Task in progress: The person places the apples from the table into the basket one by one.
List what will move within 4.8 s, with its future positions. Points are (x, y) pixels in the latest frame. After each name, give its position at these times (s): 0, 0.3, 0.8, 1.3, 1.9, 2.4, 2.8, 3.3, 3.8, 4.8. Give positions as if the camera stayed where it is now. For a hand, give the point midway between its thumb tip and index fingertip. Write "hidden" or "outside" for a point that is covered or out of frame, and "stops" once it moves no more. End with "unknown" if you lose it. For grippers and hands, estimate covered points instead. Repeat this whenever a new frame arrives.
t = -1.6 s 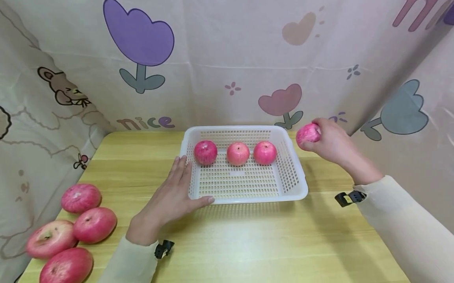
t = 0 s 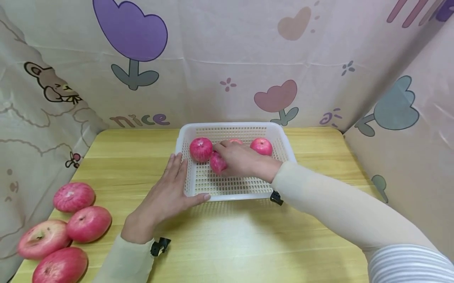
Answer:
right hand: (210, 162) (208, 165) (208, 167) (207, 168) (206, 166) (207, 165) (208, 164) (235, 157) (282, 170) (280, 183)

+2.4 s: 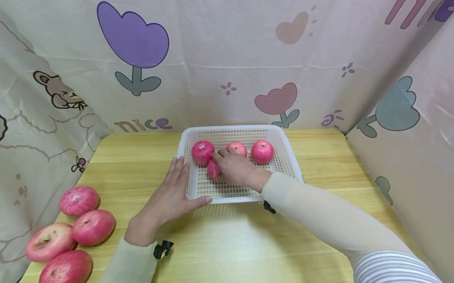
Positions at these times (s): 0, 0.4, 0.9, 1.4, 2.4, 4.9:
deep red apple: (66, 269) (66, 269) (66, 269) (66, 269) (66, 269) (110, 228)
right hand: (208, 168) (210, 166) (235, 160) (283, 172) (281, 185) (280, 185)

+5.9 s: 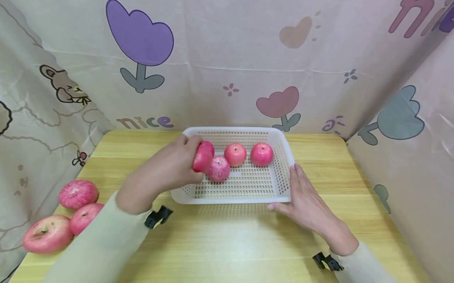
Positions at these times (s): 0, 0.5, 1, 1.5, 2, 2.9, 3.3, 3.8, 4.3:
deep red apple: (201, 158) (242, 164) (249, 169) stops
left hand: (197, 161) (242, 164) (248, 172) (248, 173) (248, 172) (248, 174) (250, 173) (249, 164) (221, 156)

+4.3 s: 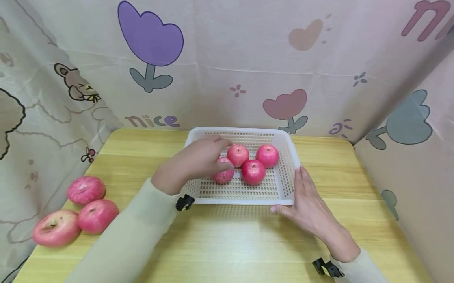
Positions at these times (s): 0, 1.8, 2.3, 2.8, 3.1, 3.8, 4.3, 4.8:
pale pink-yellow apple: (57, 228) hidden hidden hidden (128, 173) (204, 173) (205, 181) (206, 184)

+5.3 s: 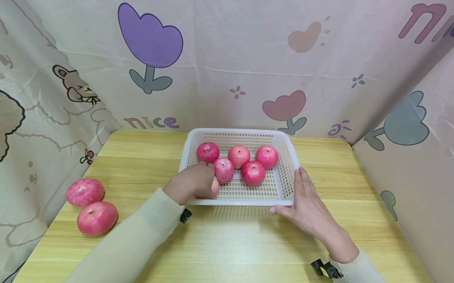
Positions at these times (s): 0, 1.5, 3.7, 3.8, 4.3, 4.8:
left hand: (206, 184) (205, 184) (96, 213) stops

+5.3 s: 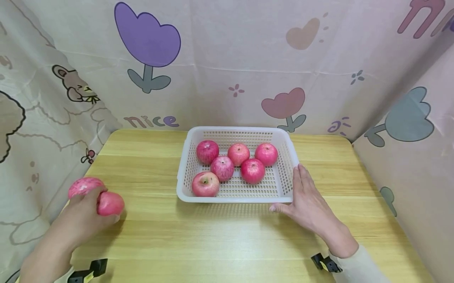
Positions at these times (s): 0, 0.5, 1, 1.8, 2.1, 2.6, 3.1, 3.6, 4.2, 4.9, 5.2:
smooth pink-red apple: (108, 206) (153, 177) (207, 169) (239, 181) (239, 182) stops
left hand: (104, 204) (152, 174) (206, 170) (241, 182) (242, 183) (242, 185) (241, 187) (241, 187) (241, 188) (241, 183) (236, 180)

